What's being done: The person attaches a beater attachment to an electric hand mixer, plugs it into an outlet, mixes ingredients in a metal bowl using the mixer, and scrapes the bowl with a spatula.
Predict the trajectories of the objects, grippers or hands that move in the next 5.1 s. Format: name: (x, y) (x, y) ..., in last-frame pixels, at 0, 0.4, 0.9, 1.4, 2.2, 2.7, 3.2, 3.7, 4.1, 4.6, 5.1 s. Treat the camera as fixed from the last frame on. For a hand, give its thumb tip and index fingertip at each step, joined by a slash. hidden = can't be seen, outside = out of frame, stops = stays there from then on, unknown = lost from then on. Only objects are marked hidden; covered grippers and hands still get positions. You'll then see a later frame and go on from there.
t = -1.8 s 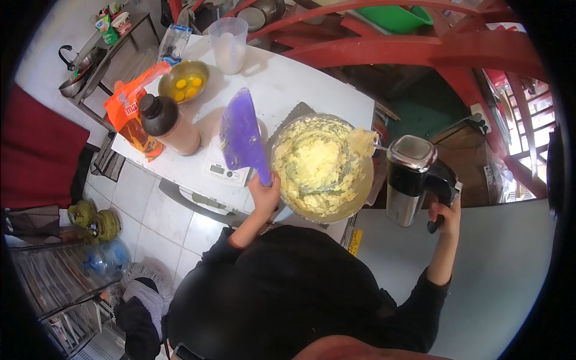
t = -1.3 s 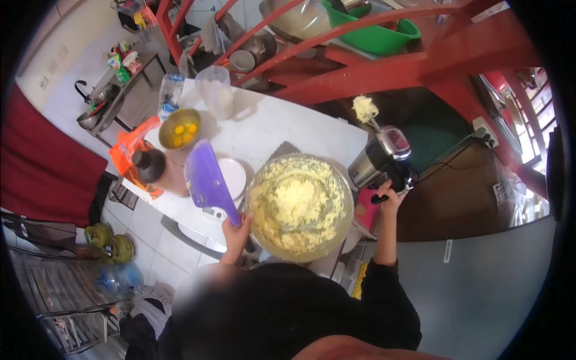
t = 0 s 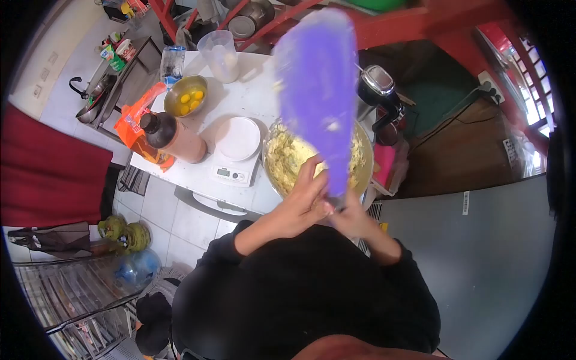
purple spatula with gray handle: (329, 130) (355, 108) (354, 122) (350, 202) (278, 170) (290, 109) (349, 127) (364, 177) (360, 159) (333, 194) (363, 170)
left hand: (330, 201)/(332, 177) (266, 172)/(264, 147) (268, 163)/(263, 144) (268, 162)/(264, 143) (268, 170)/(265, 147) (271, 176)/(266, 149) (274, 176)/(265, 153) (275, 171)/(267, 148) (275, 168)/(263, 149) (275, 167)/(261, 154) (277, 168)/(264, 157)
right hand: (325, 203)/(328, 178) (387, 123)/(385, 106) (376, 136)/(385, 127) (355, 211)/(365, 224) (281, 166)/(278, 177) (306, 91)/(301, 94) (377, 123)/(374, 121) (379, 199)/(380, 192) (390, 179)/(384, 168) (357, 213)/(350, 202) (398, 188)/(392, 172)

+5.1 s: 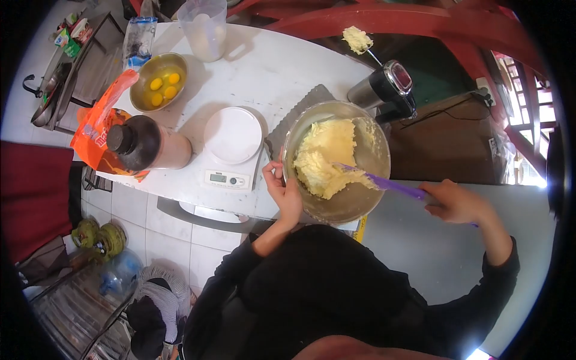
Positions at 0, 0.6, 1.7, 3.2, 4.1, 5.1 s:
purple spatula with gray handle: (398, 187) (364, 198) (384, 208) (386, 251) (354, 222) (420, 258)
large metal mixing bowl with batter: (337, 163) (339, 162) (343, 168) (359, 181) (344, 171) (344, 172)
left hand: (293, 175)/(278, 164) (294, 178)/(280, 167) (293, 164)/(282, 163) (311, 184)/(304, 187) (294, 171)/(285, 173) (297, 171)/(285, 172)
right hand: (433, 210)/(426, 193) (392, 222)/(383, 209) (400, 241)/(395, 219) (396, 267)/(389, 260) (364, 253)/(366, 228) (432, 286)/(433, 261)

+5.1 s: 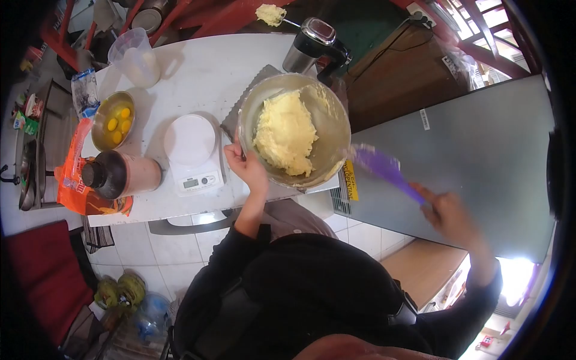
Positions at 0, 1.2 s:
purple spatula with gray handle: (402, 184) (357, 201)
right hand: (428, 207)/(416, 182) (384, 208)/(371, 216)

